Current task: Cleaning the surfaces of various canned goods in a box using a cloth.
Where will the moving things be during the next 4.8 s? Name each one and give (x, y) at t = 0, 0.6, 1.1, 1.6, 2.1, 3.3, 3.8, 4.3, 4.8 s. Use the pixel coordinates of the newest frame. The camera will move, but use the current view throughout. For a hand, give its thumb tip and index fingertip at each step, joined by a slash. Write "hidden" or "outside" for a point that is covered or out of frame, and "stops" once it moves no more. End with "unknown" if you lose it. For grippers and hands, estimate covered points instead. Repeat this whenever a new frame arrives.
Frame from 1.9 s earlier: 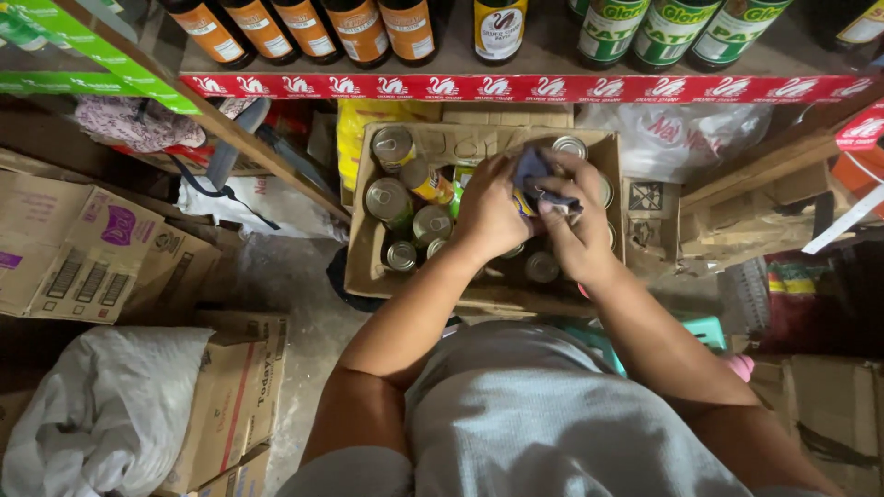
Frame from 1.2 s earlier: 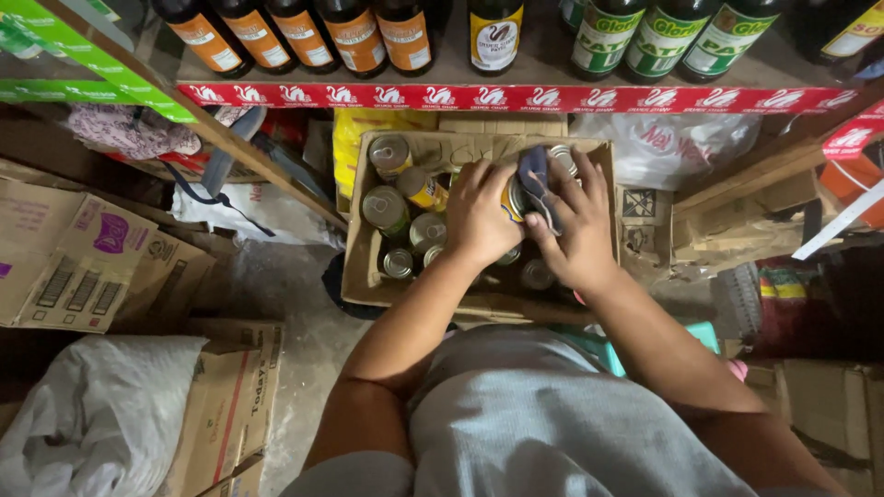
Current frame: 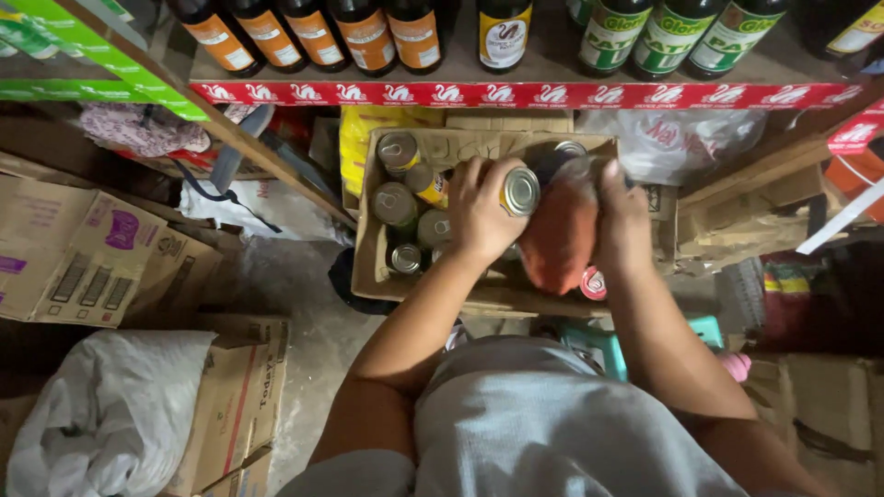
blue and orange cloth: (561, 224) (586, 187) (515, 182) (549, 227) (544, 250) (549, 182) (527, 174) (541, 199) (567, 187)
yellow-labelled can: (514, 192) (512, 197) (522, 220) (518, 222) (517, 206) (513, 194) (509, 196) (512, 192) (503, 189)
left hand: (513, 197)/(516, 163) (525, 212)/(515, 175) (536, 228)/(525, 182) (528, 243)/(521, 196) (512, 219)/(520, 180) (529, 214)/(516, 164) (500, 187)/(509, 155) (521, 218)/(518, 167) (488, 158)/(500, 164)
right hand: (614, 164)/(582, 165) (626, 152)/(611, 149) (536, 206)/(535, 186) (532, 212)/(531, 200) (536, 190)/(546, 180) (541, 179)/(547, 175) (527, 195)/(523, 195) (552, 232)/(534, 208) (608, 150)/(606, 149)

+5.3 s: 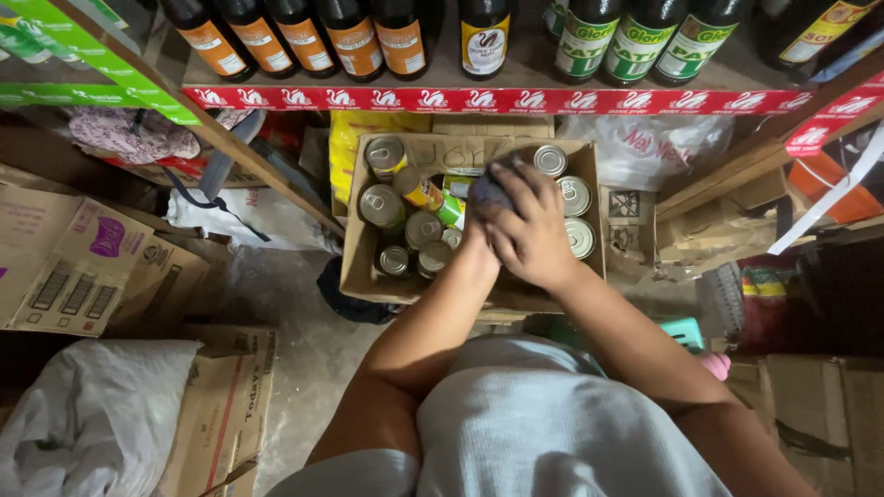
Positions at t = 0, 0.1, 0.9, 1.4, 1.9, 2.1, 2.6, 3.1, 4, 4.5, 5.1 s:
blue and orange cloth: (492, 193) (504, 186) (572, 207) (627, 226) (628, 226) (625, 213) (567, 198) (527, 268) (502, 207) (516, 197) (580, 191)
yellow-labelled can: (497, 190) (498, 189) (509, 186) (535, 213) (533, 217) (533, 217) (533, 217) hidden hidden hidden hidden
yellow-labelled can: hidden hidden hidden hidden hidden hidden (449, 232) (523, 232) (493, 225) (511, 231) (512, 203)
left hand: (492, 168)/(520, 153) (479, 179)/(511, 169) (537, 198)/(512, 166) (537, 234)/(545, 191) (495, 232)/(483, 192) (460, 278)/(454, 231) (464, 250)/(445, 216) (529, 246)/(523, 198) (516, 229)/(500, 197) (536, 237)/(530, 210) (531, 230)/(523, 181)
right hand: (493, 228)/(486, 207) (500, 219)/(495, 190) (577, 184)/(569, 183) (646, 199)/(642, 197) (661, 195)/(661, 181) (676, 184)/(639, 171) (609, 172)/(579, 158) (530, 190)/(510, 200) (496, 228)/(495, 181) (547, 206)/(523, 211) (625, 169)/(600, 159)

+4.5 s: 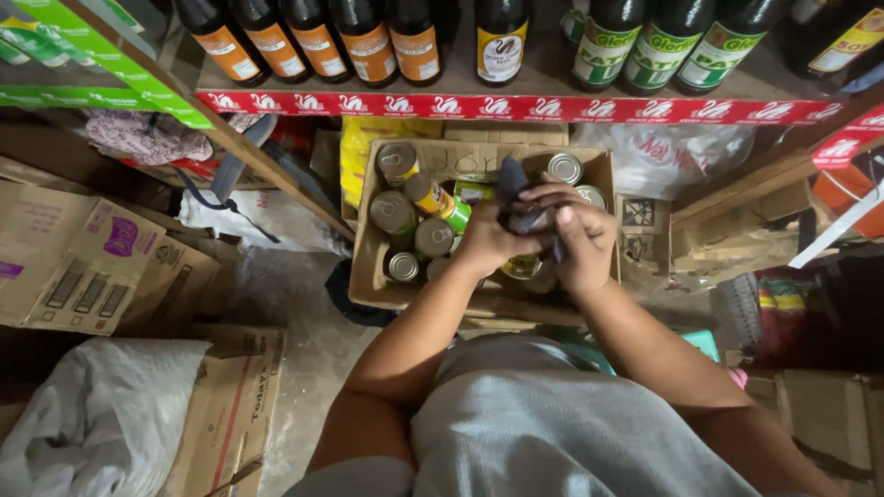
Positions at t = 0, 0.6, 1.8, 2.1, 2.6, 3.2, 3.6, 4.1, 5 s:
blue and orange cloth: (525, 204) (590, 198) (541, 228) (541, 228) (559, 233) (549, 232) (547, 214) (551, 215) (532, 176)
yellow-labelled can: (519, 237) (521, 209) (518, 228) (518, 227) (524, 227) (530, 210) stops
left hand: (544, 243)/(539, 217) (540, 237)/(532, 188) (526, 230)/(532, 194) (527, 228)/(531, 192) (526, 252)/(538, 188) (537, 214)/(544, 188) (538, 210)/(541, 179) (526, 194)/(539, 172) (540, 211)/(528, 175)
right hand: (556, 213)/(531, 218) (636, 177)/(610, 166) (541, 210)/(530, 197) (549, 205)/(538, 199) (559, 216)/(547, 205) (541, 224)/(540, 178) (544, 203)/(548, 165) (561, 190)/(551, 171) (555, 194)/(552, 168)

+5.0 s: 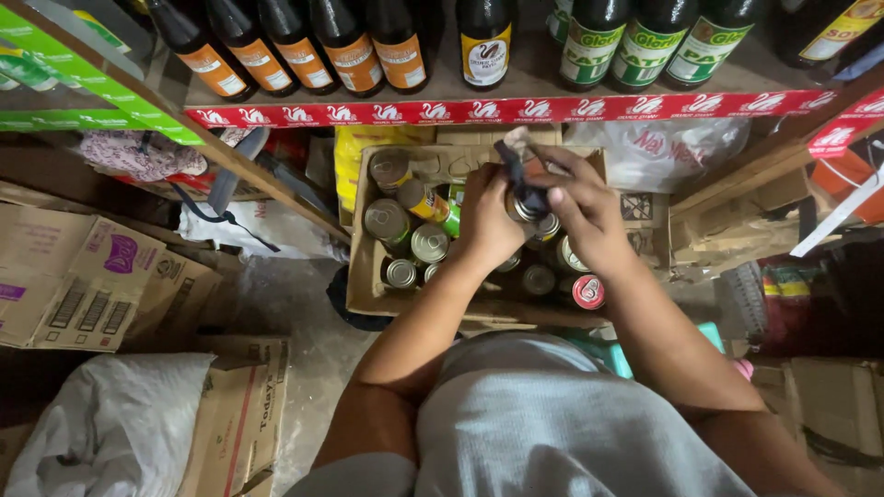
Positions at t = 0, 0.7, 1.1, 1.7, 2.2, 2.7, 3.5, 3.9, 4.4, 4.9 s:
blue and orange cloth: (522, 177) (551, 185) (546, 199) (559, 174) (538, 207) (525, 248) (522, 202) (525, 204) (568, 217) (516, 201)
yellow-labelled can: (525, 203) (530, 189) (524, 184) (523, 185) (511, 192) (507, 187) (506, 206) (507, 198) (477, 175) (492, 181)
left hand: (533, 211)/(519, 174) (525, 196)/(539, 157) (529, 190)/(534, 148) (526, 193)/(527, 152) (514, 192)/(519, 165) (495, 184)/(505, 159) (523, 212)/(514, 177) (496, 206)/(508, 160) (510, 182)/(480, 153) (495, 161)/(534, 163)
right hand: (547, 194)/(542, 167) (558, 180)/(548, 174) (544, 208)/(546, 158) (571, 212)/(571, 172) (553, 230)/(537, 206) (529, 245)/(511, 207) (542, 222)/(524, 190) (545, 217)/(536, 181) (585, 210)/(565, 189) (528, 215)/(525, 173)

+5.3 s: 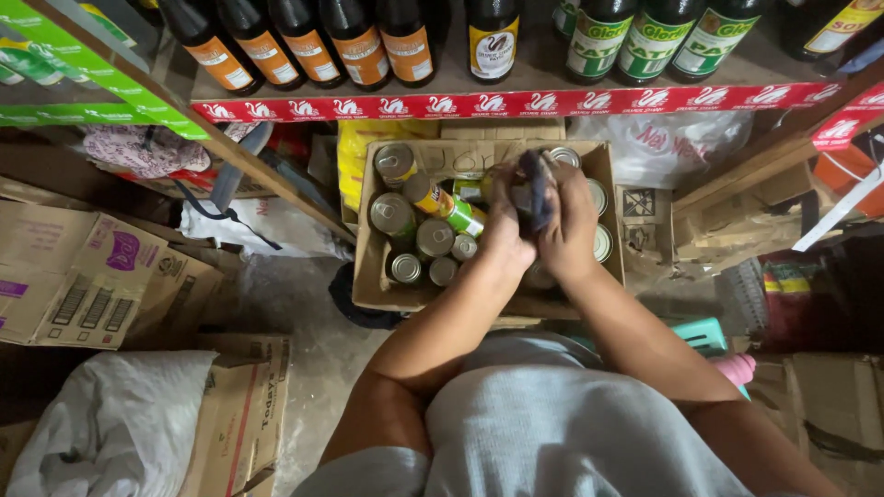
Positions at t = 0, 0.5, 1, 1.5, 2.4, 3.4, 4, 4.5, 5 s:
blue and orange cloth: (533, 191) (577, 185) (585, 179) (525, 206) (623, 226) (625, 230) (664, 214) (613, 198) (552, 269)
yellow-labelled can: (507, 182) (522, 189) (506, 180) (502, 200) (512, 244) (508, 279) stops
yellow-labelled can: hidden hidden hidden hidden hidden hidden hidden (525, 203) (559, 227)
left hand: (505, 164)/(529, 163) (519, 172)/(510, 165) (544, 187)/(507, 148) (486, 173)/(514, 179) (530, 250)/(516, 222) (494, 288)/(511, 262) (485, 272)/(483, 269) (518, 232)/(520, 184) (563, 253)/(568, 198)
right hand: (548, 186)/(548, 165) (591, 172)/(583, 158) (604, 173)/(598, 157) (542, 210)/(546, 188) (644, 218)/(641, 210) (647, 219)/(643, 212) (706, 199)/(695, 197) (645, 187)/(621, 172) (570, 199)/(552, 196)

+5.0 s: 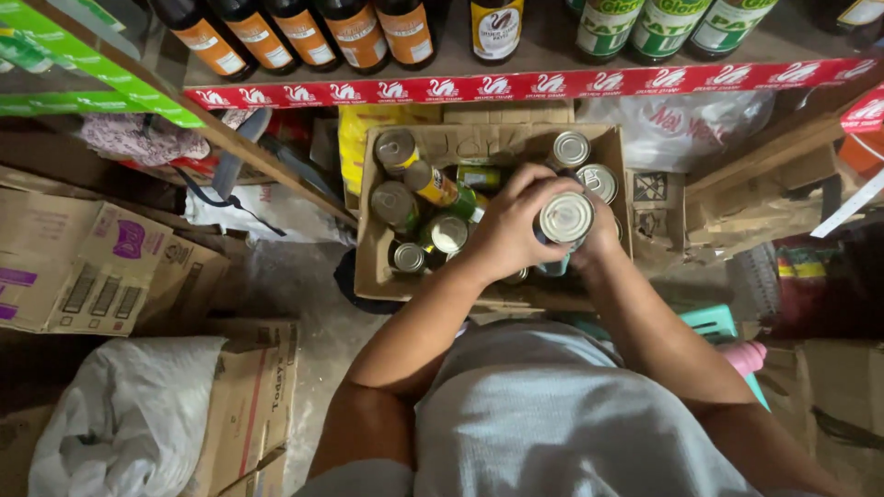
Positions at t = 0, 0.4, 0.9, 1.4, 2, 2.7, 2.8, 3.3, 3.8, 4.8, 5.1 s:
blue and orange cloth: (558, 260) (556, 226) (524, 232) (525, 223) (519, 240) (435, 151) (415, 151) (403, 169) (420, 190) (453, 142) (462, 156)
yellow-labelled can: (564, 218) (522, 201) (512, 209) (503, 217) (488, 216) (394, 187) (401, 185) (402, 185) (396, 178) (453, 174) (472, 189)
left hand: (568, 245)/(574, 188) (556, 216)/(538, 179) (519, 211)/(513, 185) (523, 236)/(515, 186) (482, 219)/(493, 194) (407, 187)/(387, 163) (413, 189)/(393, 161) (407, 190)/(384, 148) (386, 167)/(379, 148) (479, 186)/(457, 141) (501, 210)/(485, 164)
right hand: (577, 187)/(558, 184) (558, 186)/(545, 186) (514, 236)/(519, 148) (522, 205)/(534, 155) (505, 234)/(508, 207) (448, 139)/(456, 128) (428, 158)/(427, 134) (436, 204)/(415, 166) (440, 158)/(428, 161) (467, 173)/(461, 146) (478, 182)/(469, 163)

